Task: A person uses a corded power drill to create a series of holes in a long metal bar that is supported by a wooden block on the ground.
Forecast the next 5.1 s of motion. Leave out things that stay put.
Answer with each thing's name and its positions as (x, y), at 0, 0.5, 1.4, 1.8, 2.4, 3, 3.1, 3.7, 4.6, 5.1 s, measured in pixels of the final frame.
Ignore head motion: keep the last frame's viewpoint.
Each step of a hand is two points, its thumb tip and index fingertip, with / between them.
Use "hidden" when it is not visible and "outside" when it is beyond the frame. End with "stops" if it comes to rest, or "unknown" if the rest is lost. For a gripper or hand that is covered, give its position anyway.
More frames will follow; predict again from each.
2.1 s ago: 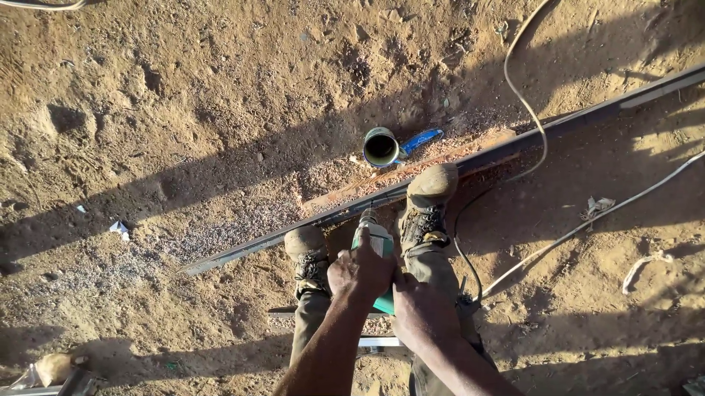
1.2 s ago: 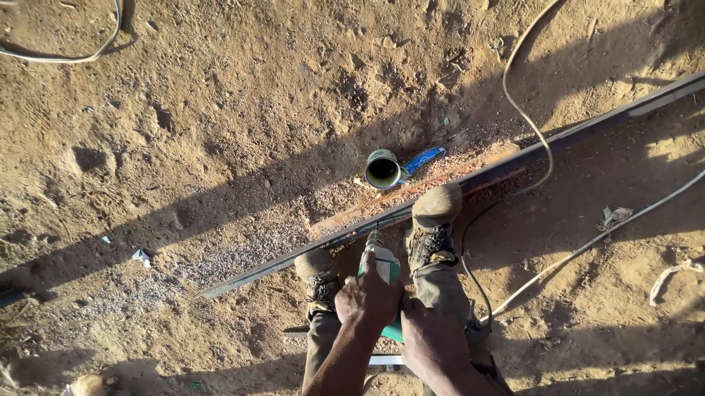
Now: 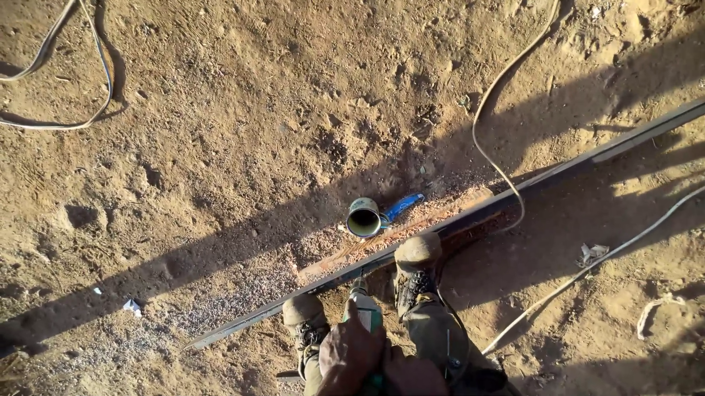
green corded power drill: (366, 321) (365, 319) (369, 317) (369, 321) (367, 321) (367, 319) (369, 319) (370, 319) (371, 329) (381, 372)
left hand: (380, 323)/(347, 294) (379, 322)/(348, 296) (382, 325)/(349, 301) (382, 326)/(348, 301) (383, 327)/(349, 301) (382, 324)/(349, 299) (383, 323)/(350, 299) (386, 321)/(353, 299) (390, 343)/(355, 314) (397, 377)/(359, 350)
right hand: (392, 365)/(388, 337) (391, 371)/(387, 339) (398, 365)/(392, 341) (400, 368)/(394, 340) (403, 368)/(396, 341) (402, 363)/(395, 340) (402, 362)/(395, 340) (404, 363)/(392, 333) (416, 393)/(401, 366) outside/(408, 392)

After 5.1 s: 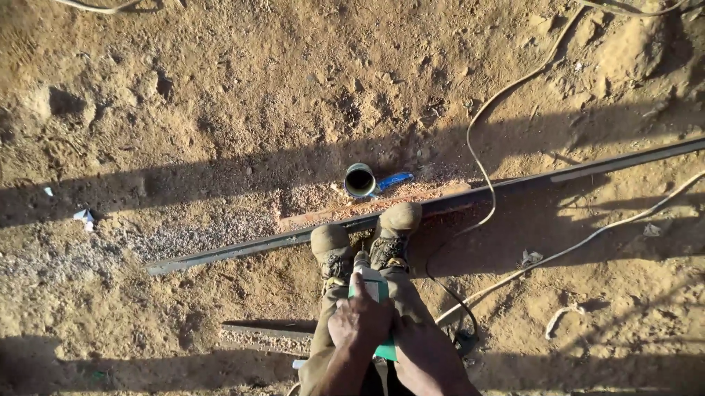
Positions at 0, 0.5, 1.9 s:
green corded power drill: (371, 294) (362, 293) (391, 255)
left hand: (391, 293)/(356, 273) (371, 299)/(348, 276) (405, 257)/(379, 240)
right hand: (406, 344)/(389, 316) (398, 340)/(386, 320) (418, 303)/(411, 282)

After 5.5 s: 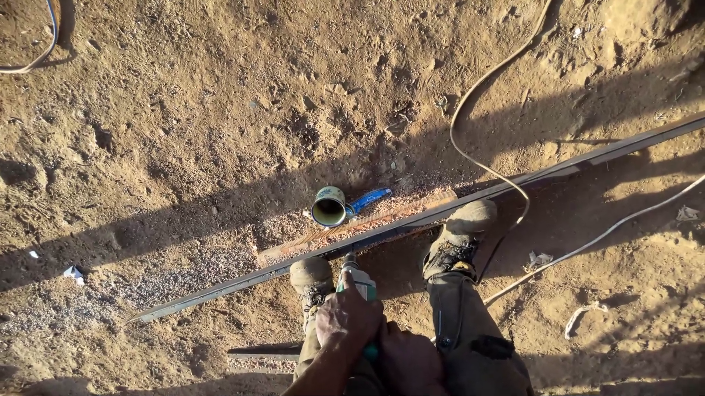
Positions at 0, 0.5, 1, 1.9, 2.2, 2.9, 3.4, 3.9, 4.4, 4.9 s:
green corded power drill: (359, 294) (360, 294) (360, 293) (361, 292) (370, 319) (387, 305) (390, 300) (406, 291) (397, 288) (396, 284)
left hand: (373, 301)/(346, 272) (375, 300)/(348, 271) (374, 299)/(345, 269) (374, 295)/(349, 279) (383, 326)/(357, 297) (404, 312)/(372, 278) (407, 306)/(374, 274) (429, 295)/(394, 272) (415, 294)/(383, 264) (410, 290)/(377, 261)

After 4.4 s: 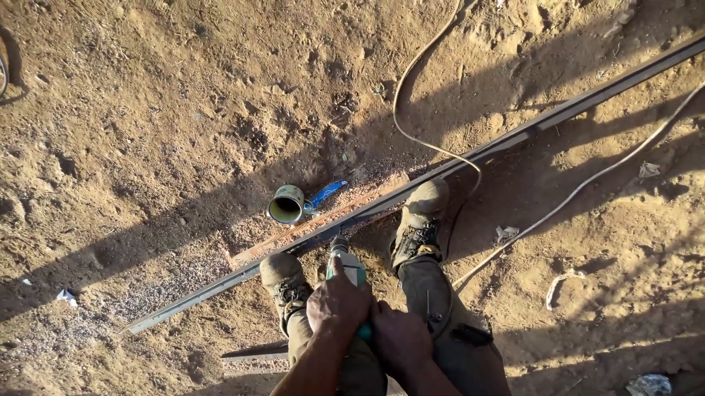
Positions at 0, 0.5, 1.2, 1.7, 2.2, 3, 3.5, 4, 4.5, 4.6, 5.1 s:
green corded power drill: (349, 277) (350, 273) (348, 272) (348, 272) (346, 270) (345, 273) (347, 273) (347, 270) (349, 268) (350, 275) (376, 292)
left hand: (364, 281)/(334, 256) (363, 278)/(332, 254) (362, 277)/(329, 252) (362, 279)/(333, 255) (359, 275)/(329, 252) (358, 277)/(328, 254) (359, 281)/(329, 256) (358, 269)/(330, 245) (366, 276)/(336, 249) (370, 281)/(337, 253) (388, 295)/(360, 268)
right hand: (373, 329)/(372, 303) (372, 323)/(373, 297) (379, 322)/(374, 294) (378, 318)/(375, 293) (374, 314)/(371, 291) (373, 309)/(371, 289) (370, 312)/(369, 293) (373, 314)/(372, 301) (380, 307)/(375, 298) (383, 317)/(377, 304) (403, 351)/(392, 312)

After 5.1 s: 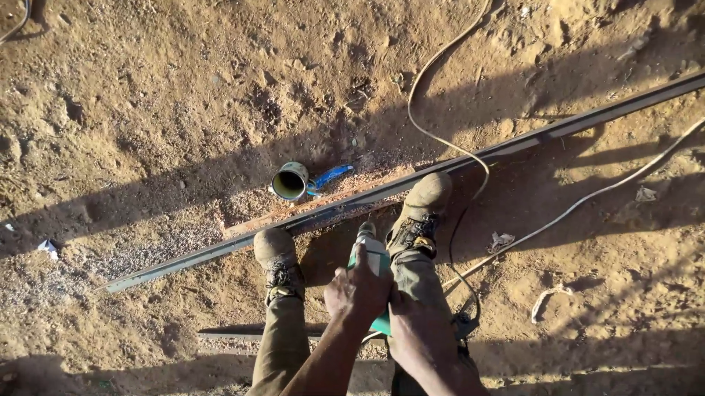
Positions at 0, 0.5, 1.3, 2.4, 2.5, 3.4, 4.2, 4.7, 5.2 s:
green corded power drill: (373, 266) (370, 245) (376, 239) stops
left hand: (385, 269)/(359, 242) (383, 250)/(359, 223) (391, 239)/(364, 217) (390, 241)/(360, 219) (391, 239)/(361, 218) (386, 243)/(360, 222) (389, 238)/(360, 218) stops
right hand: (393, 326)/(387, 286) (394, 306)/(384, 263) (406, 299)/(397, 265) (401, 285)/(400, 266) (402, 284)/(403, 268) (394, 284)/(397, 264) (398, 287)/(403, 264) stops

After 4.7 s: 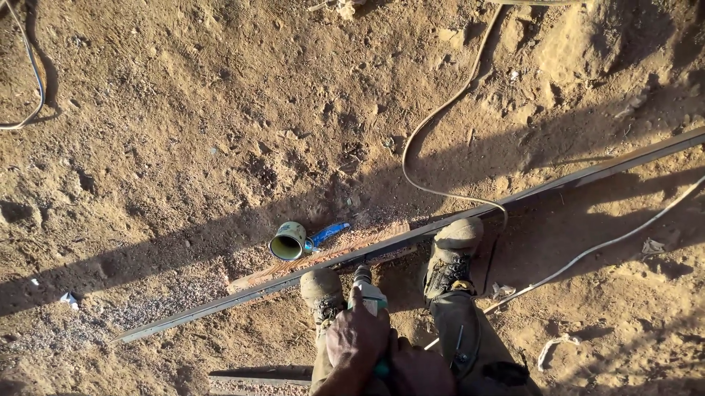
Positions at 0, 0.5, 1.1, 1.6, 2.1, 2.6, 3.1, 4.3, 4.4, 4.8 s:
green corded power drill: (371, 304) (370, 304) (370, 304) (370, 303) (369, 303) (368, 302) (369, 306) (394, 316) stops
left hand: (380, 309)/(353, 286) (379, 307)/(352, 286) (379, 309)/(352, 286) (379, 309)/(353, 286) (379, 307)/(352, 284) (376, 301)/(351, 279) (383, 313)/(356, 288) (409, 316)/(378, 290) (411, 315)/(380, 289) (419, 305)/(383, 287)
right hand: (390, 366)/(394, 335) (392, 357)/(393, 329) (391, 355)/(395, 330) (395, 345)/(396, 331) (394, 347)/(397, 330) (390, 340)/(394, 332) (398, 342)/(397, 335) (422, 375)/(413, 348) stops

